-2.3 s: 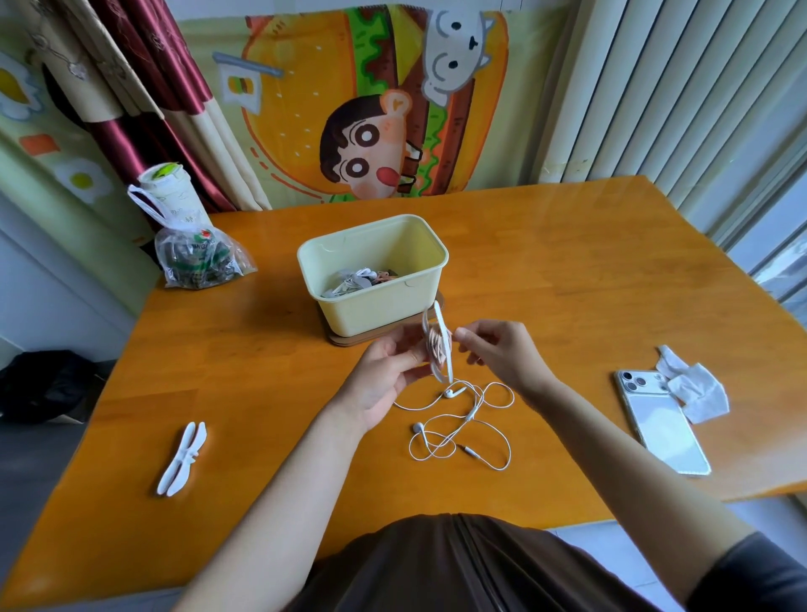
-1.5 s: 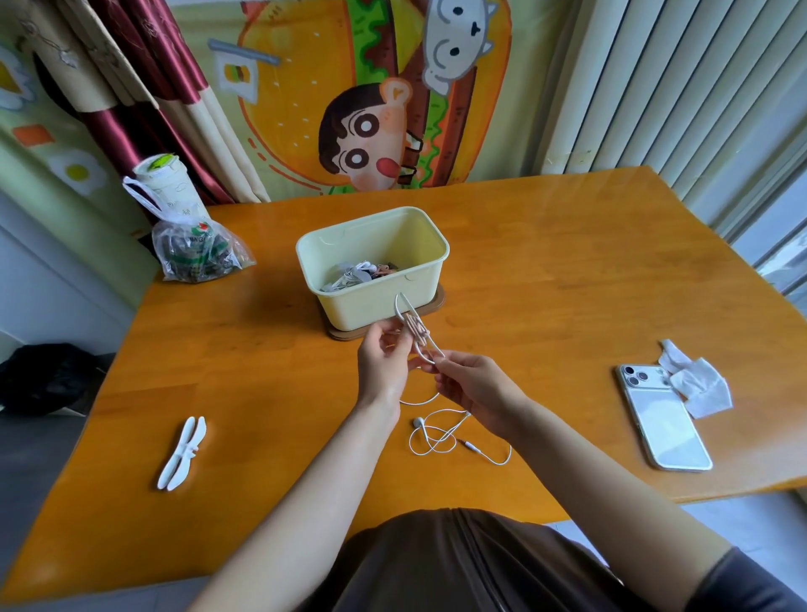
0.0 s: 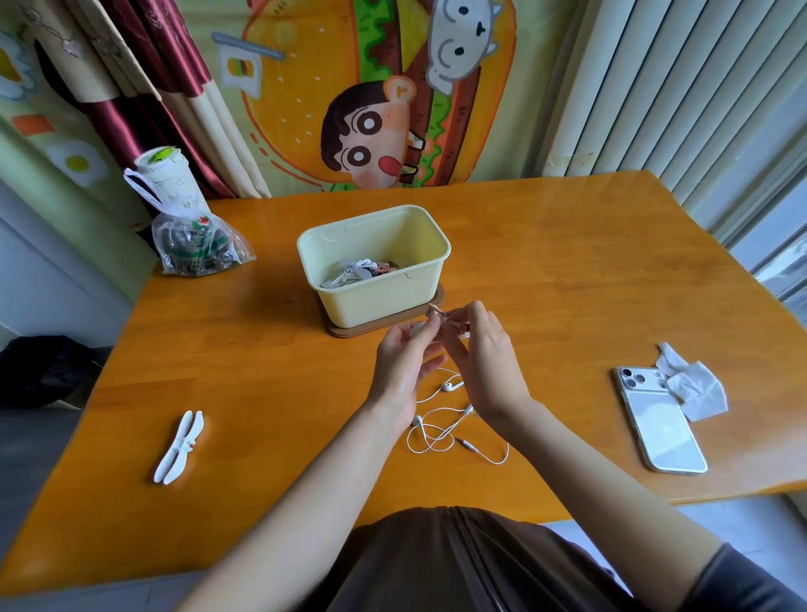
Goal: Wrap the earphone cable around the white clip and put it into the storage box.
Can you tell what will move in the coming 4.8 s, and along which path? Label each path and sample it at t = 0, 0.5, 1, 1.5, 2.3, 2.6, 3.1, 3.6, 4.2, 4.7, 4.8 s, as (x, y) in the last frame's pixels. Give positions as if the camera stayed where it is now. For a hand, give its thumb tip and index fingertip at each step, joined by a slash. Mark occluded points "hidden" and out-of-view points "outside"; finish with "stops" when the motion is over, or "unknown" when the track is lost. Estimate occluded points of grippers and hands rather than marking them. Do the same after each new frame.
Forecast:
white clip wound with pinkish earphones: (440, 323) (434, 324) (438, 322) (434, 319) (429, 305) (431, 305) (422, 305) (423, 306) (425, 317) stops
left hand: (439, 319)/(440, 323) (427, 320)/(434, 312) (429, 307)/(436, 300) (432, 311)/(434, 287) (431, 303)/(438, 278) (435, 303)/(435, 276) (428, 307)/(428, 282) (422, 310)/(422, 280) (421, 317)/(423, 289) (415, 310)/(422, 289) (419, 310)/(425, 293)
right hand: (441, 325)/(451, 324) (450, 322)/(456, 317) (450, 320)/(452, 315) (450, 311)/(447, 307) (446, 301)/(445, 300) (453, 298)/(453, 298) (431, 307)/(442, 304) (435, 297)/(439, 299) (430, 311)/(433, 320) (430, 297)/(435, 307) (433, 300)/(435, 311)

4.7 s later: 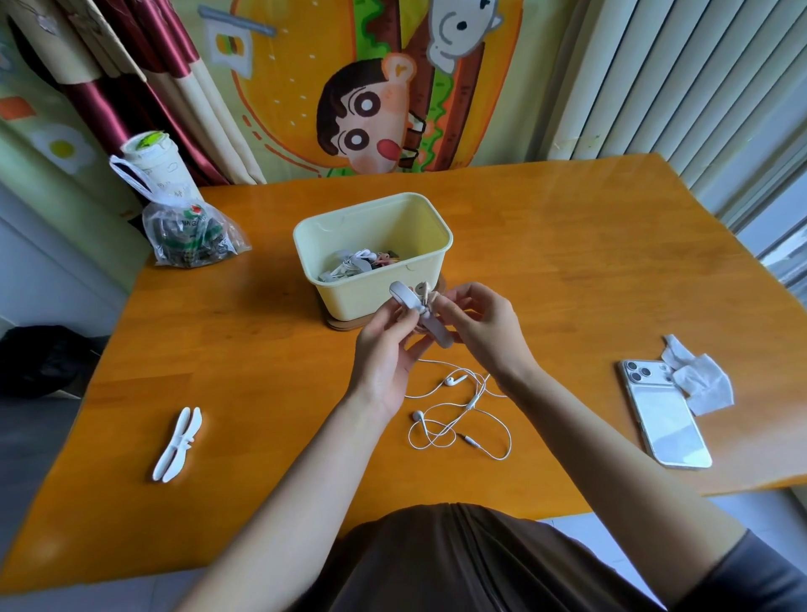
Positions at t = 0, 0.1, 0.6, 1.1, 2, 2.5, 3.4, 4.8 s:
white clip wound with pinkish earphones: (421, 312) (422, 314) (395, 302) (381, 238) (332, 269) stops
white wired earphones: (460, 411) (460, 411) (460, 411) (460, 411) (460, 411) (457, 415) (442, 406) (418, 342)
left hand: (417, 308)/(424, 285) (421, 308)/(427, 289) (393, 290)/(395, 284) (337, 280)/(333, 268) (330, 291)/(329, 286) (396, 381)/(406, 370) (418, 329)/(415, 330) (361, 305)/(366, 328)
right hand: (432, 294)/(438, 304) (435, 297)/(438, 308) (405, 326)/(414, 323) (390, 244)/(400, 248) (350, 251)/(345, 250) (440, 386)/(435, 369) (433, 384)/(441, 358) (466, 193)/(455, 209)

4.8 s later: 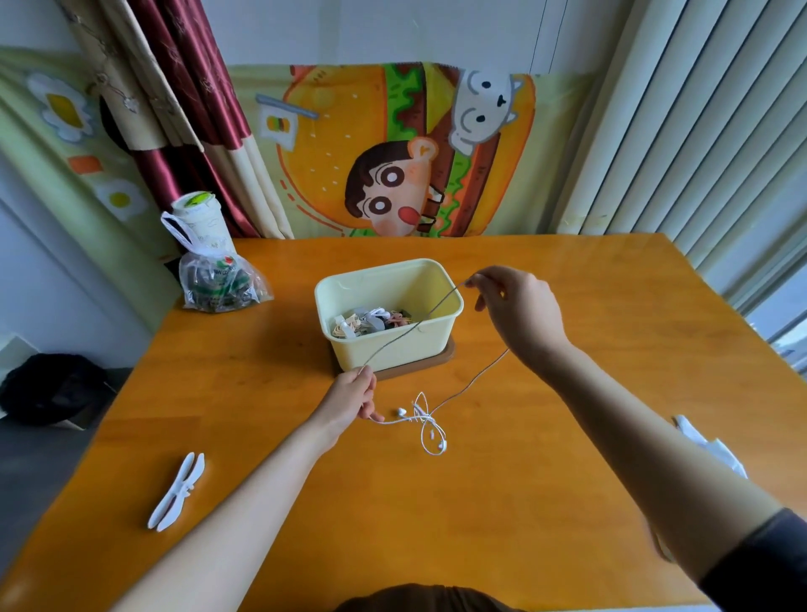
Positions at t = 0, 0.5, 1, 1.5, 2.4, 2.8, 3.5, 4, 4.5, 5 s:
white wired earphones: (425, 406) (394, 407) (397, 443) (426, 436) (442, 400) (458, 407) (481, 404) (448, 443) (454, 445) (478, 399)
left hand: (373, 365)/(375, 388) (415, 335)/(417, 343) (399, 394)/(398, 400) (404, 414)/(409, 417) (436, 408)/(437, 434) (468, 392)/(475, 407) (429, 418)/(430, 437) (451, 424)/(450, 433) (439, 418)/(442, 436) (410, 417)/(418, 438)
right hand: (477, 271)/(467, 284) (411, 377)/(406, 344) (455, 345)/(454, 366) (514, 332)/(514, 349) (538, 356)/(532, 359) (463, 385)/(466, 404) (527, 392)/(522, 369) (446, 408)/(456, 415) (456, 419)/(453, 405) (542, 364)/(527, 375)

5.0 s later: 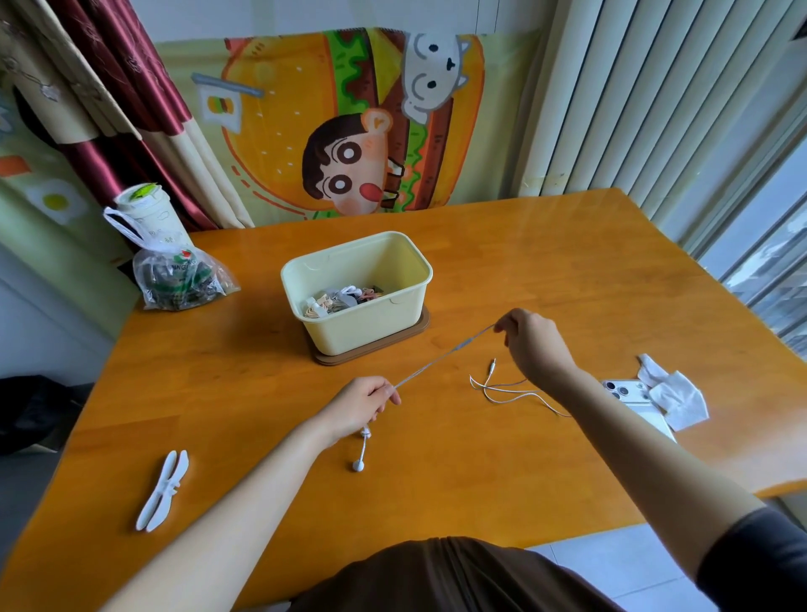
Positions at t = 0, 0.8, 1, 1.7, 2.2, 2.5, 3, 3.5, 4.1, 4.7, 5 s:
white wired earphones: (454, 360) (466, 386) (466, 388) (459, 470) (432, 483) (421, 491) (437, 487) (431, 488) (444, 487) (446, 470) (446, 469)
white clip: (163, 490) (163, 490) (163, 490) (163, 490) (163, 490) (160, 488) (282, 479) (338, 437) (357, 416) (369, 389) (368, 379)
left hand: (390, 385)/(400, 404) (389, 388)/(393, 411) (385, 396)/(389, 418) (386, 399)/(385, 393) (247, 459)/(238, 439) (203, 506)/(168, 479) (288, 483)/(283, 483) (350, 435)/(355, 454) (363, 413)/(372, 421) (372, 382)/(379, 390) (367, 376)/(381, 379)
right hand: (511, 318)/(498, 331) (486, 334)/(475, 350) (505, 337)/(493, 351) (386, 410)/(392, 418) (327, 435)/(329, 449) (308, 457)/(308, 473) (339, 469)/(343, 483) (343, 417)/(343, 428) (371, 404)/(371, 405) (376, 380)/(378, 379) (378, 380)/(382, 379)

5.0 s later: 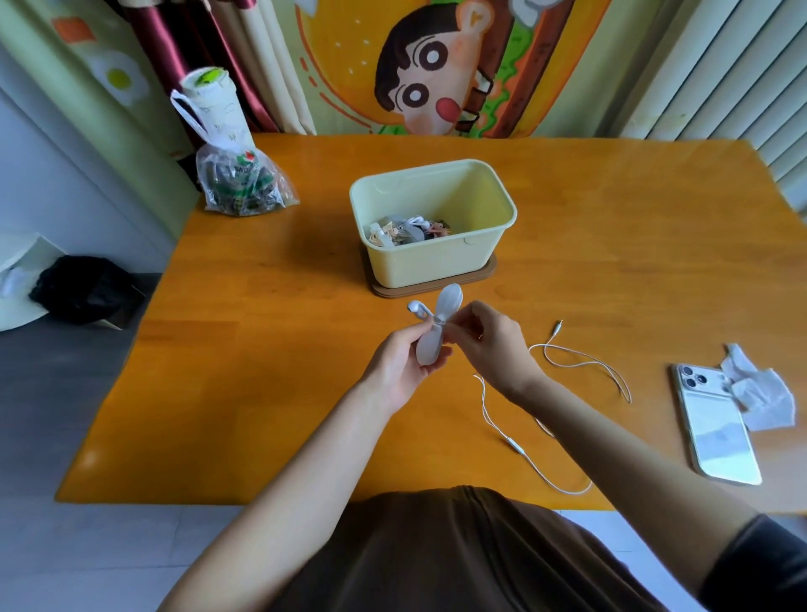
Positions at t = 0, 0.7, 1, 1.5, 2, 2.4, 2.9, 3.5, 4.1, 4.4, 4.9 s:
white wired earphones: (507, 428) (508, 430) (512, 430) (527, 425) (553, 392) (538, 373) (542, 354) (533, 387) (546, 352) (546, 345) (539, 346)
white clip: (439, 323) (453, 322) (454, 318) (456, 326) (483, 322) (464, 296) (451, 284) (466, 337) (471, 304) (458, 287) (454, 318)
left hand: (435, 319)/(450, 325) (440, 313)/(432, 287) (451, 324)/(450, 302) (452, 318)/(454, 313) (477, 321)/(483, 311) (457, 296)/(461, 287) (442, 281)/(446, 276) (463, 333)/(468, 326) (464, 306)/(474, 293) (451, 292)/(459, 276) (445, 320)/(445, 311)
right hand: (447, 325)/(452, 325) (451, 326)/(449, 329) (454, 320)/(456, 326) (466, 330)/(471, 332) (494, 300)/(496, 311) (480, 326)/(472, 348) (469, 332)/(457, 353) (491, 304)/(490, 310) (482, 317)/(475, 342) (475, 322)/(467, 340) (460, 337)/(452, 342)

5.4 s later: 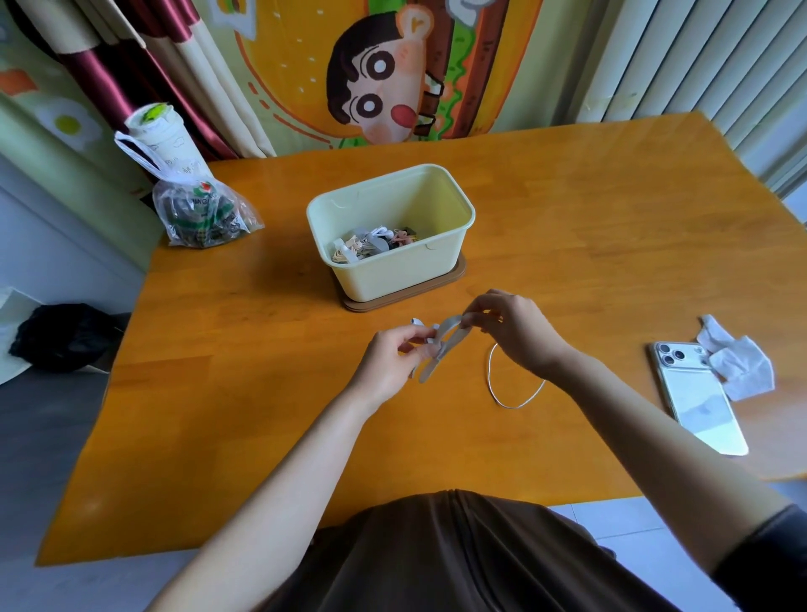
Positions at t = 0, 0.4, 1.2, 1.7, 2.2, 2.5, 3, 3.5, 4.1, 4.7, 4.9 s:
white wired earphones: (493, 362) (517, 345) (522, 343) (501, 351) (502, 342) (515, 349) (470, 345) (465, 323) (439, 345) (472, 334) (466, 314)
white clip: (440, 347) (435, 310) (424, 338) (447, 329) (411, 301) (416, 331) (459, 357) (444, 301) (408, 306) (463, 343) (457, 315)
left hand: (437, 341)/(443, 328) (427, 307)/(439, 296) (414, 339)/(414, 324) (441, 332)/(453, 314) (406, 303)/(405, 288) (414, 334)/(411, 317) (452, 359)/(459, 340) (440, 308)/(453, 289) (403, 307)/(404, 293) (453, 346)/(467, 322) (451, 318)/(470, 296)
right hand: (464, 316)/(461, 322) (444, 323)/(442, 349) (445, 336)/(442, 349) (462, 320)/(460, 340) (434, 340)/(421, 351) (436, 337)/(422, 354) (473, 301)/(469, 318) (457, 330)/(450, 349) (446, 350)/(437, 366) (476, 307)/(490, 326) (476, 306)/(477, 333)

